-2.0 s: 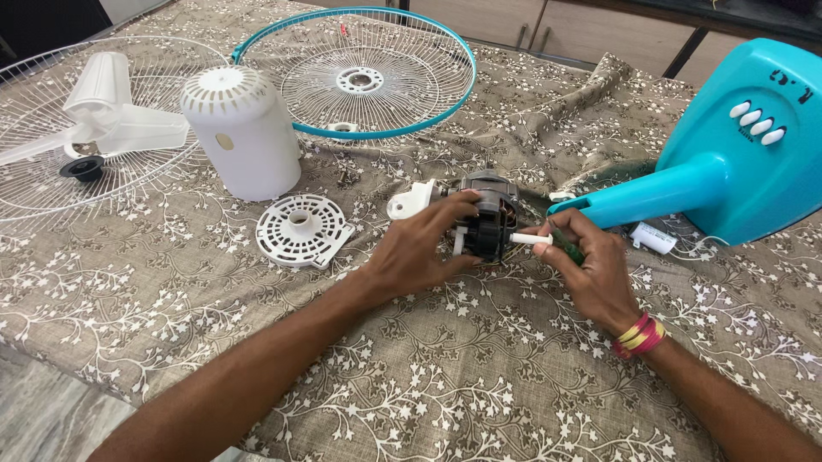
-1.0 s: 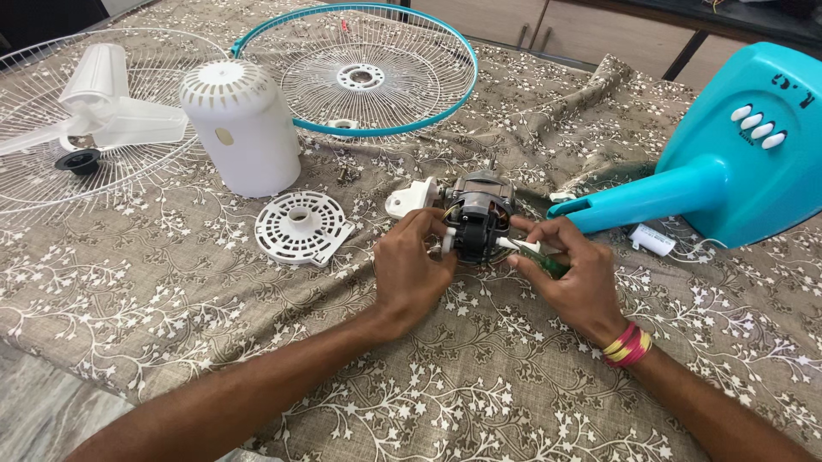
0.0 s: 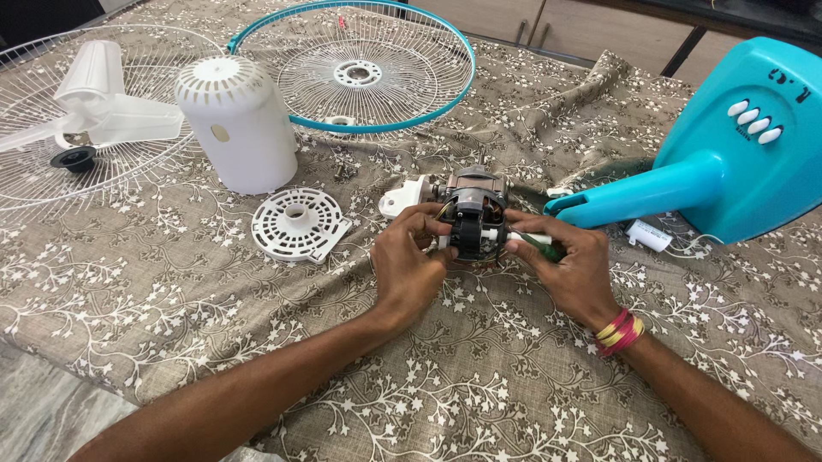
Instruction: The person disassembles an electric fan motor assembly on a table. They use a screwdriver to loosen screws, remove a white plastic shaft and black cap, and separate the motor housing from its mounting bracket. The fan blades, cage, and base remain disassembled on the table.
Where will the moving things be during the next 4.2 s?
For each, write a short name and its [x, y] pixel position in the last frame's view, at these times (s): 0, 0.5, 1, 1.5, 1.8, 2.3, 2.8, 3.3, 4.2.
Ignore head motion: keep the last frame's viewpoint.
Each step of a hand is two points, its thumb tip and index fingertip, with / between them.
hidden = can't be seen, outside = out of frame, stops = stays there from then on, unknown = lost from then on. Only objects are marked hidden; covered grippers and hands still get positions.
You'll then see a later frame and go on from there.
green-handled screwdriver: [543, 248] [581, 243] [589, 265] [595, 272] [597, 247] [593, 256] [566, 270] [567, 268] [525, 296]
white plastic shaft with black cap: [506, 236] [535, 232] [538, 239] [522, 248] [522, 252] [520, 251] [514, 246] [518, 251] [480, 207]
left hand: [447, 254]/[446, 230] [481, 254]/[470, 216] [520, 244]/[525, 226] [510, 256]/[517, 240] [508, 261]/[511, 252] [504, 262]/[507, 250] [498, 253]/[495, 248] [496, 258]/[492, 254] [463, 214]/[463, 208]
right hand: [511, 245]/[514, 232] [547, 237]/[548, 224] [556, 258]/[568, 220] [562, 262]/[569, 237] [562, 244]/[555, 240] [556, 253]/[551, 256] [522, 296]/[526, 266] [534, 277]/[530, 253] [531, 301]/[513, 280]

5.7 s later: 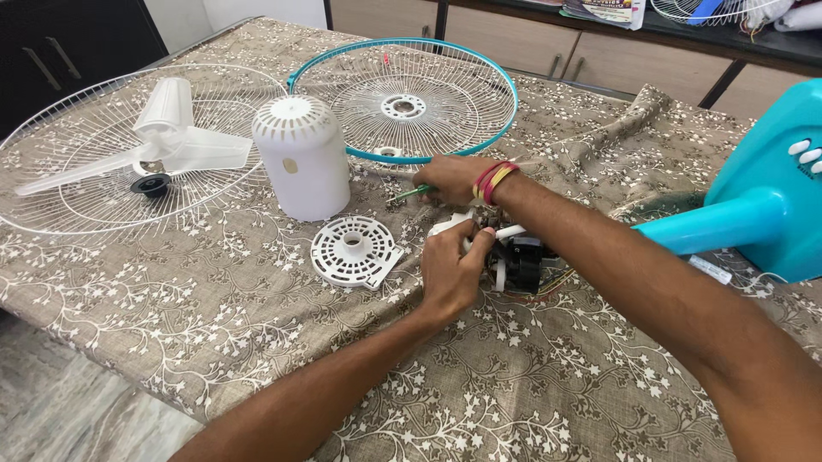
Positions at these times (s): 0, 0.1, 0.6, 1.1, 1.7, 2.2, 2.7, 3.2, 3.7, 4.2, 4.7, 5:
green-handled screwdriver: [421, 190] [425, 185] [529, 166] [572, 359] [599, 381] stops
white plastic shaft with black cap: [498, 235] [499, 233] [489, 225] [506, 230] [565, 276] [573, 292] [584, 269] [581, 279] [577, 273] [576, 276] stops
left hand: [489, 231]/[483, 249] [487, 232]/[484, 252] [474, 220]/[479, 237] [500, 214]/[505, 240] [552, 258]/[562, 254] [561, 272]/[566, 268] [560, 278]/[547, 275] [567, 284]/[559, 272] [568, 272]/[551, 285] [554, 273]/[560, 276] [558, 284]/[560, 274] [559, 282]/[560, 279]
right hand: [426, 202]/[426, 193] [428, 197]/[428, 194] [511, 182]/[526, 178] [567, 373]/[567, 346] [586, 283]/[595, 264] [589, 292]/[592, 282] [609, 263]/[607, 260] [591, 288]/[591, 270] [601, 284]/[592, 260] [598, 283]/[598, 269] [594, 272]/[602, 300] [592, 283]/[592, 270]

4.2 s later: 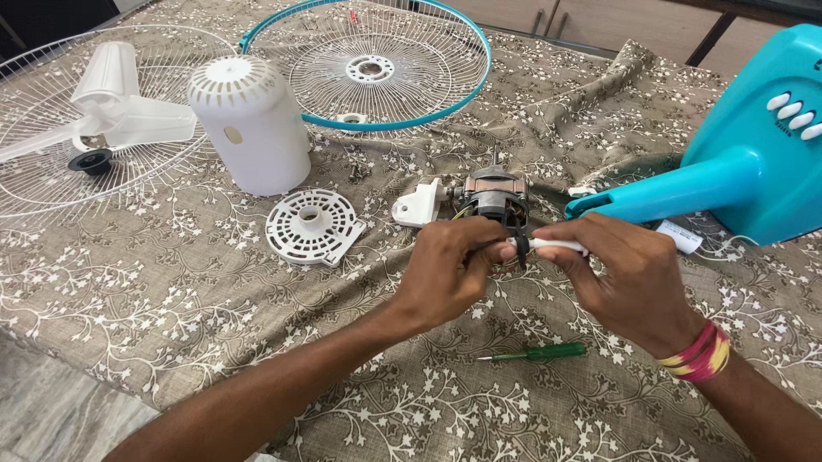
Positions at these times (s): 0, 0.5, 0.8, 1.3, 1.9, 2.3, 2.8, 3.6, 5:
white plastic shaft with black cap: [523, 244] [522, 248] [522, 248] [525, 243] [521, 246] [520, 243] [521, 243] [522, 247] [524, 265]
left hand: [502, 242]/[510, 245] [505, 253]/[508, 243] [505, 251]/[507, 248] [504, 249]/[508, 244] [509, 248]/[504, 248] [506, 248]/[501, 245] [506, 249]/[501, 245] [506, 252]/[505, 246] [501, 267]/[505, 261]
right hand: [542, 251]/[543, 236] [540, 238]/[552, 268] [537, 251]/[537, 237] [533, 273]/[538, 219] [537, 260]/[541, 248] [559, 226]/[544, 234] [556, 259]/[549, 221] [554, 262]/[540, 229] [547, 278]/[543, 255]

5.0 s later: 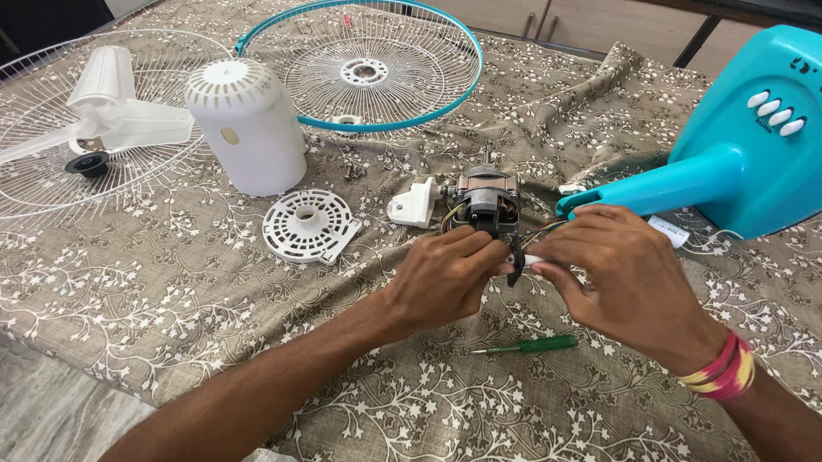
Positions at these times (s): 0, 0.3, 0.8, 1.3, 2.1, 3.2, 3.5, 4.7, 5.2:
white plastic shaft with black cap: [518, 261] [516, 262] [513, 257] [517, 251] [499, 269] [527, 239] [535, 236] [546, 232] [537, 237]
left hand: [496, 263]/[499, 257] [503, 264]/[496, 267] [504, 252]/[491, 279] [463, 196]/[500, 266] [456, 206]/[490, 255] [481, 259]/[476, 217] [489, 245]/[487, 223] [497, 244]/[506, 214] [497, 241]/[505, 215]
right hand: [540, 272]/[535, 249] [540, 275]/[530, 251] [548, 266]/[525, 244] [542, 263]/[538, 240] [520, 277]/[513, 250] [543, 248]/[544, 229] [549, 245]/[545, 224] [558, 240]/[557, 225] [553, 245]/[551, 220]

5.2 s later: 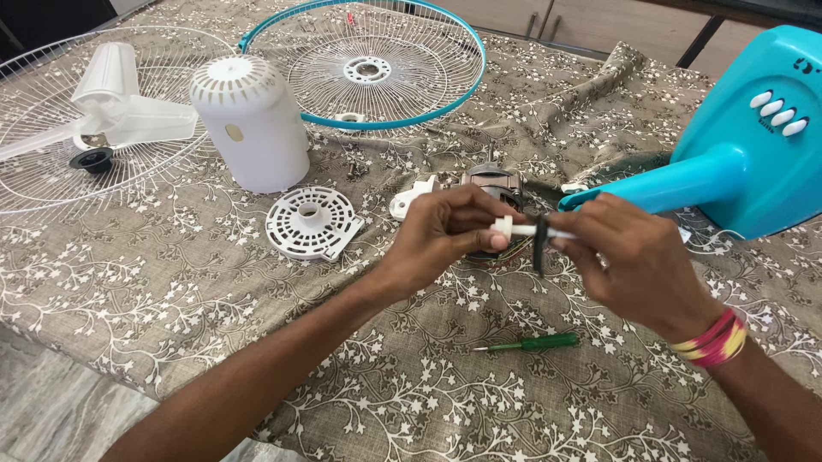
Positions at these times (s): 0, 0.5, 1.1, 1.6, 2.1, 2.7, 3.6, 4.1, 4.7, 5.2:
white plastic shaft with black cap: [541, 234] [524, 240] [522, 201] [516, 219] [508, 208] [510, 219] [535, 257] [533, 263] [535, 258] [554, 261]
left hand: [501, 238]/[509, 212] [509, 252]/[514, 227] [471, 194]/[480, 173] [484, 223]/[487, 201] [479, 210]/[483, 187] [488, 226]/[495, 206] [511, 261]/[515, 236] [506, 251]/[509, 240] [507, 259]/[514, 233] [504, 246]/[489, 212]
right hand: [557, 243]/[555, 217] [536, 252]/[541, 234] [546, 224]/[546, 197] [540, 235]/[532, 207] [554, 229]/[548, 207] [560, 237]/[555, 207] [598, 293]/[537, 244] [584, 320]/[538, 258] [587, 311]/[537, 243] [604, 309]/[545, 245]

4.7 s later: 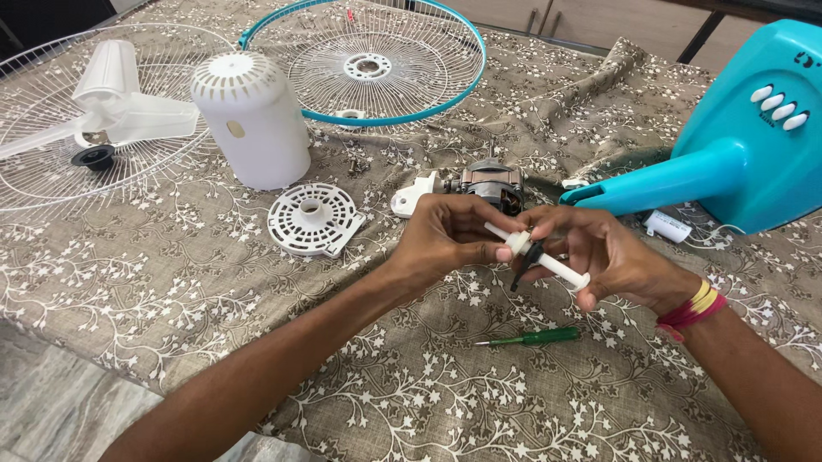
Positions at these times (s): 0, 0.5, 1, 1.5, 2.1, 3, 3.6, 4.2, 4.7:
white plastic shaft with black cap: [532, 253] [551, 256] [532, 235] [526, 225] [518, 221] [480, 188] [322, 176] [361, 187] [372, 188]
left hand: [503, 254]/[511, 228] [501, 241]/[486, 208] [456, 217]/[464, 203] [451, 227]/[461, 212] [498, 227]/[499, 187] [495, 238]/[478, 149] [314, 206]/[331, 158] [316, 166]/[340, 164] [384, 214]/[368, 150]
right hand: [583, 305]/[533, 238] [600, 303]/[541, 240] [578, 258]/[526, 218] [574, 221]/[524, 207] [544, 275]/[529, 206] [503, 284]/[542, 190] [489, 290]/[497, 248] stops

